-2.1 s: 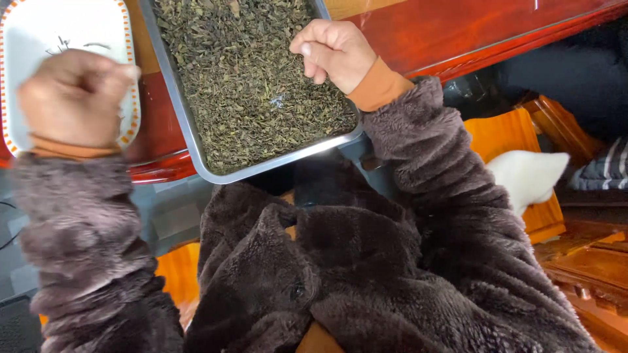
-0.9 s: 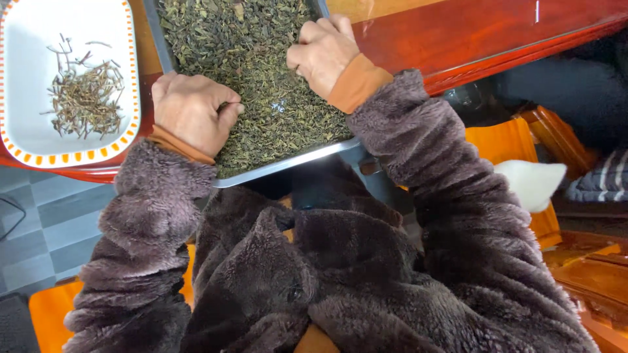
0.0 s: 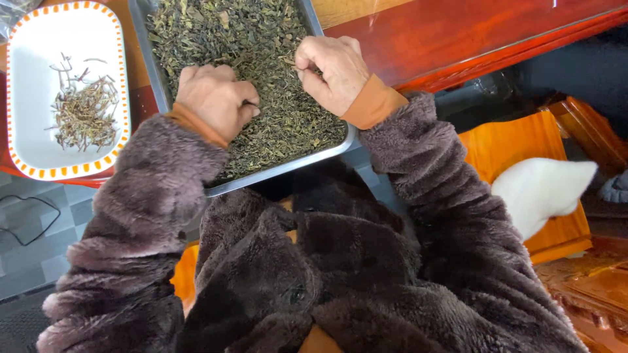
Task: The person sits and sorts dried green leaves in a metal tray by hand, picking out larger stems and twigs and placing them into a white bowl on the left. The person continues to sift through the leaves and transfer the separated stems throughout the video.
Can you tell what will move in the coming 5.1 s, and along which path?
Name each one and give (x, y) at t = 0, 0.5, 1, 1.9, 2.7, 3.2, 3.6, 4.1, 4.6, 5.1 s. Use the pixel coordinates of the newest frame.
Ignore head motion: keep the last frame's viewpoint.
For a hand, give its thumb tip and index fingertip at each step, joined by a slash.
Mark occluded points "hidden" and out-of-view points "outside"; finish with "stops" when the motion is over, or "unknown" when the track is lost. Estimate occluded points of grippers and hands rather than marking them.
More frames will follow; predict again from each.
small bunch of thin stems: (290, 64) (266, 84) (257, 102) hidden hidden hidden hidden hidden hidden hidden
left hand: (259, 112)/(255, 104) (237, 105)/(245, 97) (233, 112)/(237, 110) (59, 110)/(51, 100) (206, 108)/(185, 102) (216, 127)/(212, 133) (198, 123)/(198, 115) (216, 103)/(206, 101) (215, 95)/(212, 100) (195, 87)/(193, 96)
right hand: (307, 69)/(306, 72) (272, 87)/(277, 92) (263, 100)/(264, 104) (261, 106)/(253, 117) (291, 103)/(283, 114) (229, 101)/(232, 108) (229, 95)/(223, 101) (234, 78)/(233, 86) (254, 87)/(243, 97) (230, 95)/(228, 91)

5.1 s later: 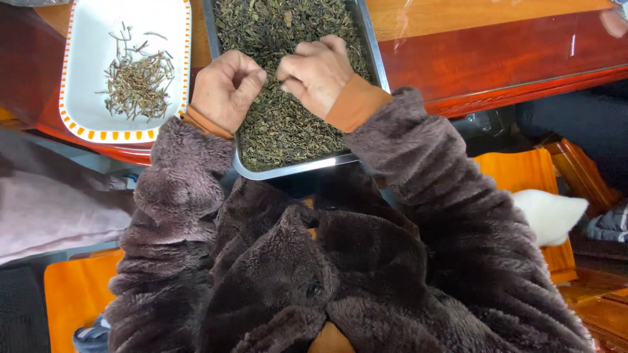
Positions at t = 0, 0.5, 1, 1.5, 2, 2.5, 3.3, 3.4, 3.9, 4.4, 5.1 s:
small bunch of thin stems: hidden (262, 72) (276, 93) hidden hidden hidden hidden hidden hidden hidden hidden
left hand: (262, 73)/(258, 82) (260, 73)/(261, 63) (259, 61)/(291, 73) (178, 54)/(185, 31) (105, 58)/(116, 32) (221, 113)/(213, 85) (225, 134)/(217, 96) (226, 134)/(218, 95) (231, 126)/(229, 96) (286, 121)/(271, 111) (261, 103)/(264, 115)
right hand: (284, 87)/(284, 83) (301, 75)/(311, 80) (286, 77)/(291, 78) (339, 65)/(341, 74) (337, 102)/(337, 110) (300, 120)/(273, 110) (307, 98)/(290, 107) (291, 102)/(270, 106) (336, 97)/(321, 104) (359, 91)/(341, 94) (343, 89)/(345, 101)

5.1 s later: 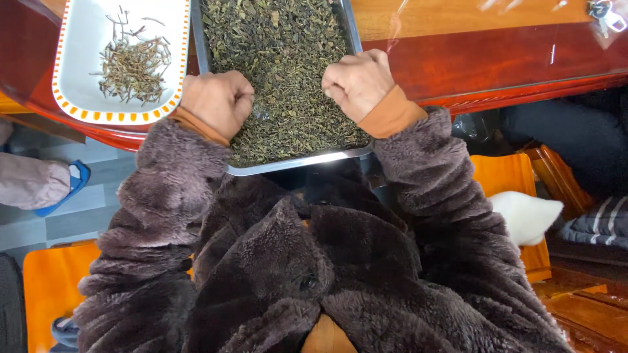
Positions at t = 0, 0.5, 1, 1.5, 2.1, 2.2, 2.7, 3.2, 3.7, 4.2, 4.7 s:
left hand: (248, 95)/(251, 106) (255, 86)/(251, 85) (240, 67)/(245, 59) (233, 62)/(242, 63) (247, 82)/(270, 81) (230, 78)/(253, 74) (166, 47)/(141, 18) (284, 104)/(277, 87) (272, 115)/(264, 101) (262, 116)/(260, 108) (254, 104)/(258, 100)
right hand: (327, 85)/(328, 96) (326, 75)/(314, 79) (305, 83)/(310, 91) (301, 77)/(308, 81) (255, 113)/(261, 109) (267, 100)/(271, 97) (284, 114)/(291, 118) (292, 108)/(308, 100) (284, 112)/(281, 105) (291, 109)/(293, 109) (279, 101)/(276, 99)

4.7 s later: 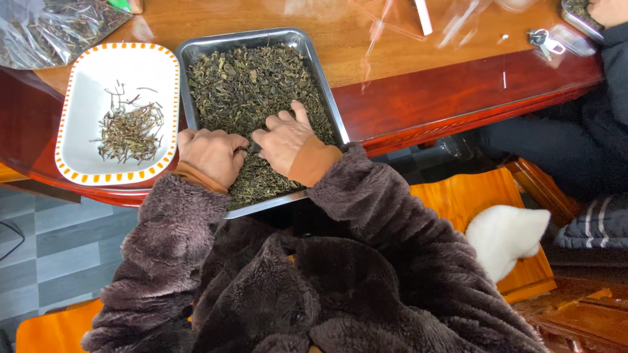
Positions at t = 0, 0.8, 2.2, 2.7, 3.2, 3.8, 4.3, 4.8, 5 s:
left hand: (241, 151)/(244, 147) (230, 140)/(228, 143) (247, 159)/(236, 157) (236, 144)/(232, 143) (231, 132)/(230, 135) (234, 138)/(216, 141) (236, 149)/(233, 149) (249, 155)/(245, 154) (244, 144)/(244, 146)
right hand: (264, 146)/(261, 144) (299, 125)/(297, 124) (280, 117)/(282, 124) (289, 118)/(281, 122) (293, 119)/(286, 119) (304, 117)/(298, 117) (312, 124)/(301, 126) (310, 123)/(298, 124) (305, 124)/(300, 128)

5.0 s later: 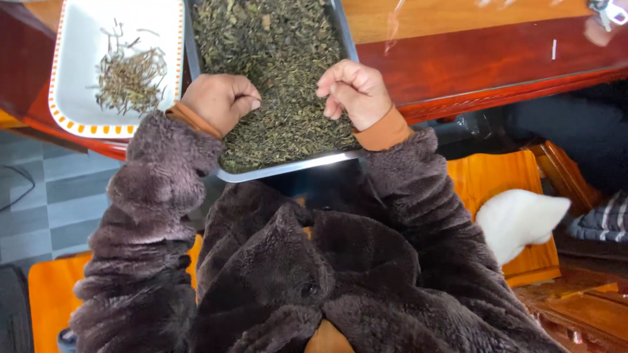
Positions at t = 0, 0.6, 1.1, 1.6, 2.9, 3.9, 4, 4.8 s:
left hand: (259, 101)/(259, 103) (254, 106)/(247, 107) (249, 97)/(244, 103) (264, 110)/(261, 111) (246, 92)/(248, 83) (258, 84)/(266, 72) (271, 89)/(277, 76) (259, 73)/(262, 74)
right hand: (329, 82)/(322, 86) (341, 87)/(327, 85) (339, 88)/(325, 88) (329, 91)/(320, 85) (281, 107)/(280, 109) (294, 92)/(294, 97) (292, 93)/(293, 97) (290, 86)/(280, 86)

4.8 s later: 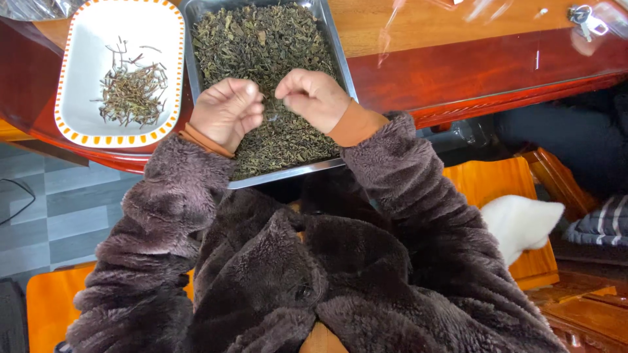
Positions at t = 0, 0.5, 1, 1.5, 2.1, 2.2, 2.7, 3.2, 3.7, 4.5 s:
small bunch of thin stems: hidden hidden hidden hidden (291, 105) (290, 107) (301, 102) (319, 96) hidden hidden
left hand: (256, 87)/(259, 88) (241, 91)/(251, 94) (118, 45)/(114, 36) (255, 97)/(248, 99) (259, 121)/(252, 119) (255, 120)/(253, 118) (256, 123)/(250, 126) (252, 125)/(250, 130) (241, 114)/(238, 109) (243, 118)/(242, 107)
right hand: (285, 99)/(275, 99) (232, 104)/(227, 98) (314, 83)/(311, 75) (297, 106)/(315, 101) (295, 102)/(289, 102) (298, 99)/(287, 98) (300, 101)/(298, 95) (321, 95)/(318, 92) (315, 95)/(312, 103) (283, 85)/(282, 91)

